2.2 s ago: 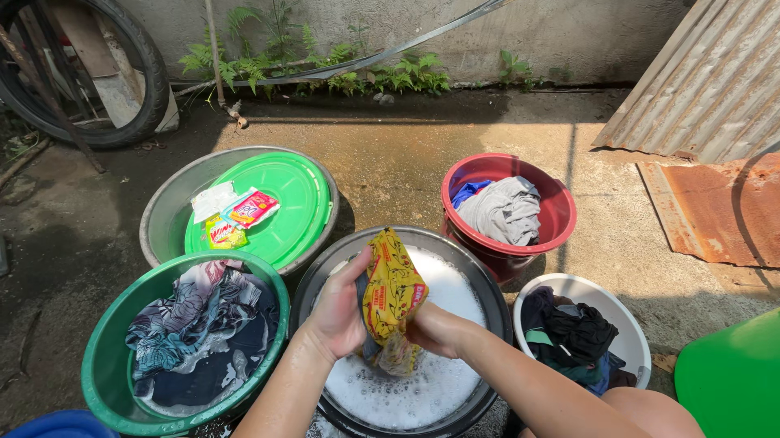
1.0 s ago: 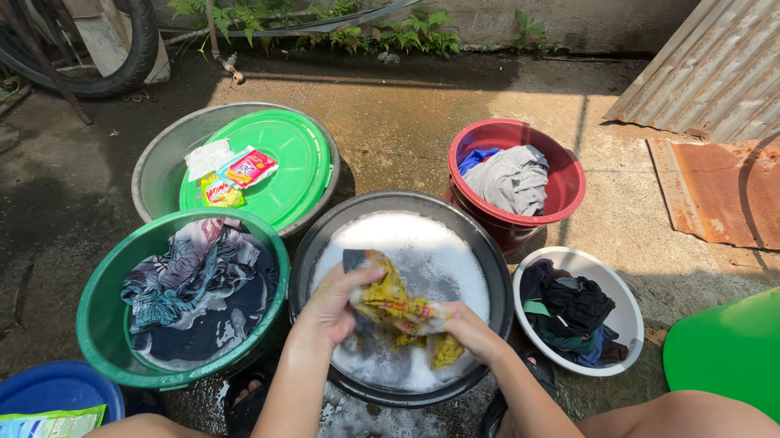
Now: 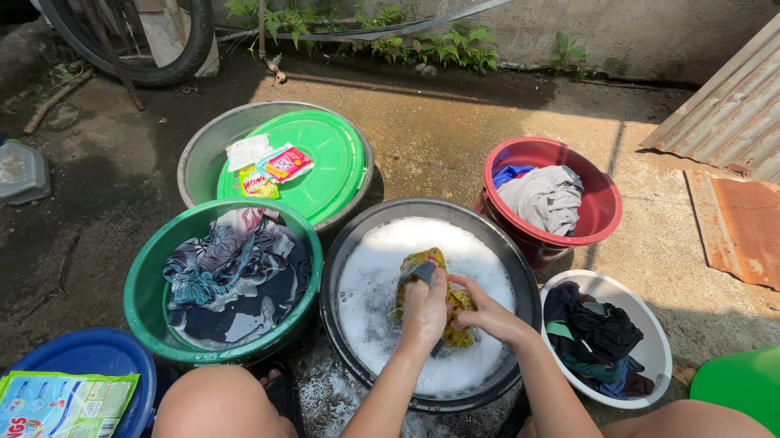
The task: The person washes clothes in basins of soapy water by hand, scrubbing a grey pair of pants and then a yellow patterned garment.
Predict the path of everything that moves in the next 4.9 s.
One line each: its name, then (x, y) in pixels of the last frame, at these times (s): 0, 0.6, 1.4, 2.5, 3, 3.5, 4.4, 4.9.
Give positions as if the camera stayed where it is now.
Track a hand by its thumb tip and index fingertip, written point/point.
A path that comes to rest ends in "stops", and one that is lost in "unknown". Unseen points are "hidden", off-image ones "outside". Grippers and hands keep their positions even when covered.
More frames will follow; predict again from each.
yellow patterned garment: (439, 292) (460, 319) (417, 291) (401, 332) (409, 289) (416, 302) (415, 282) (436, 281)
left hand: (442, 267)/(441, 280) (434, 291)/(428, 300) (370, 220)/(395, 229) (409, 300)/(413, 305) (385, 250)/(408, 257) (404, 247)/(421, 257) (420, 269)/(435, 272) (353, 253)/(367, 256)
right hand: (459, 312)/(458, 283) (454, 281)/(452, 303) (473, 264)/(450, 250) (441, 292)/(431, 289) (435, 267)/(421, 254) (423, 259)/(426, 267) (417, 252)/(417, 268) (544, 256)/(521, 255)

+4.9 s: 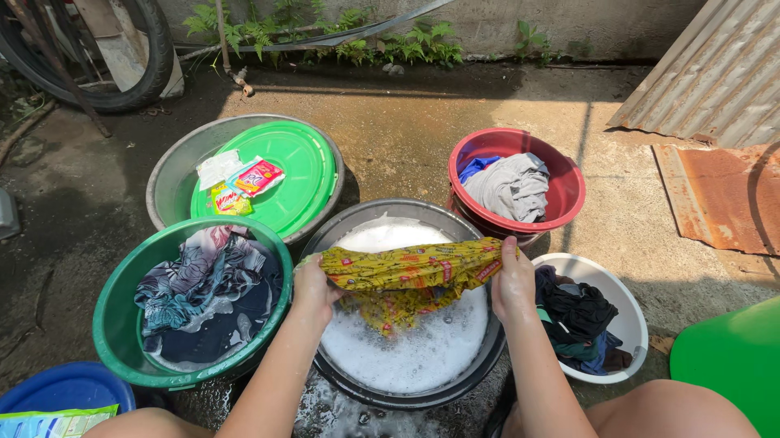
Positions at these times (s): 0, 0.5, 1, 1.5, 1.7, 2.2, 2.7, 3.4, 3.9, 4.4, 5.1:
yellow patterned garment: (408, 275) (392, 313) (384, 319) (423, 319) (420, 291) (381, 281) (373, 277) (387, 270) (418, 295) (397, 281) (393, 287)
left hand: (324, 255)/(340, 256) (384, 346)/(380, 340) (395, 289)/(411, 289) (423, 262)/(430, 267) (429, 217)/(436, 225) (375, 254)/(387, 250) (338, 233)/(369, 241) (355, 219)/(371, 221) (395, 265)/(410, 269) (381, 231)/(401, 240) (407, 268)/(415, 274)
right hand: (511, 240)/(490, 242) (423, 376)/(422, 349) (397, 287)/(398, 293) (441, 264)/(442, 245) (421, 279)/(409, 260) (387, 247)/(386, 258) (460, 260)/(457, 261) (429, 281)/(414, 257) (416, 243)/(411, 266) (399, 335)/(400, 296) (409, 250)/(409, 270)

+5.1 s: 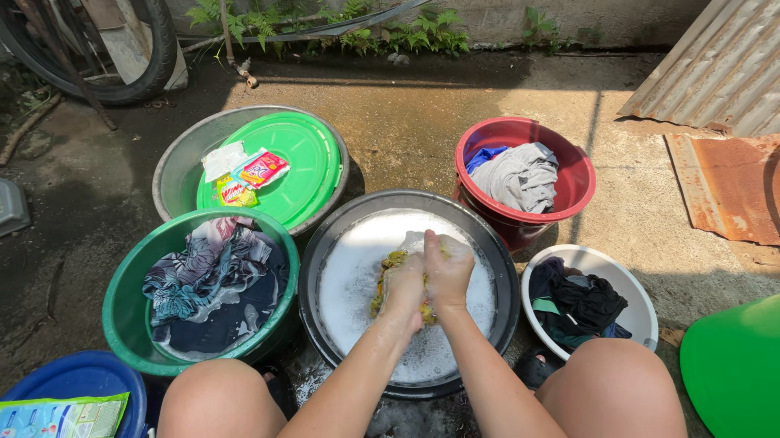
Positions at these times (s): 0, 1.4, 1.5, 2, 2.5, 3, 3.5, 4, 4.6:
yellow patterned garment: (396, 277) (396, 272) (412, 263) (393, 267) (390, 229) (399, 233) (422, 245) (393, 248) (398, 252)
left hand: (410, 258)/(418, 265) (400, 260)/(416, 263) (409, 256)/(419, 270) (408, 204)/(416, 212) (362, 177)/(376, 180) (365, 175)/(379, 184) (399, 208)/(404, 221) (358, 175)/(380, 185) (348, 217)/(369, 221)
right hand: (413, 239)/(413, 260) (397, 265)/(409, 258) (424, 243)/(428, 259) (421, 249)/(416, 200) (436, 194)/(426, 210) (449, 181)/(436, 195) (444, 183)/(433, 196) (428, 263)/(414, 252) (426, 236)/(408, 225)

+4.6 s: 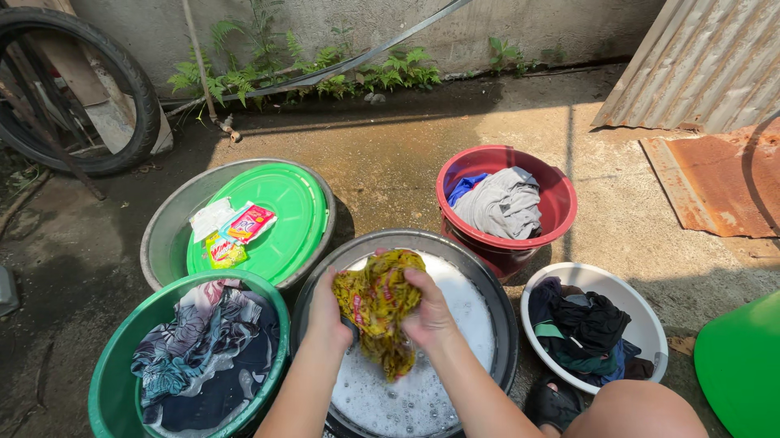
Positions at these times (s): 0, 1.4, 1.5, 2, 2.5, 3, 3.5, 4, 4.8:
yellow patterned garment: (380, 302) (366, 301) (373, 300) (380, 296) (370, 302) (356, 316) (394, 306) (390, 283) (393, 289)
left hand: (328, 269)/(349, 270) (317, 251)/(335, 251) (323, 263)/(347, 265) (363, 268)/(383, 274) (352, 262)/(364, 265) (375, 286)/(391, 286) (350, 256)/(376, 262) (322, 237)/(338, 235) (348, 277)/(334, 263)
right hand: (403, 285)/(385, 275) (398, 303)/(382, 286) (405, 293)/(378, 269) (373, 291)/(382, 295) (384, 361)/(385, 322) (363, 277)/(373, 309) (399, 262)/(414, 251) (442, 241)/(443, 251) (421, 276)/(428, 240)

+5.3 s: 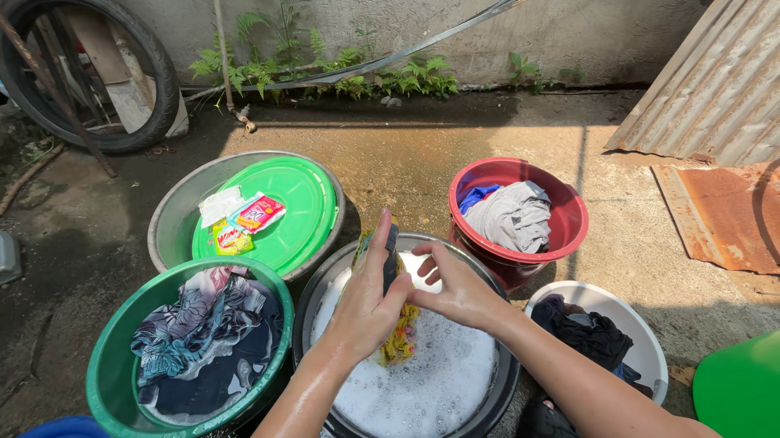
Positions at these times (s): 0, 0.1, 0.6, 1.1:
yellow patterned garment: (397, 316) (377, 265) (406, 291) (424, 296)
left hand: (404, 278)/(385, 209) (419, 300)/(407, 223) (360, 299)/(389, 244) (348, 334)/(350, 320)
right hand: (411, 290)/(419, 256) (402, 293)/(408, 261) (478, 246)/(467, 238) (530, 241)/(503, 236)

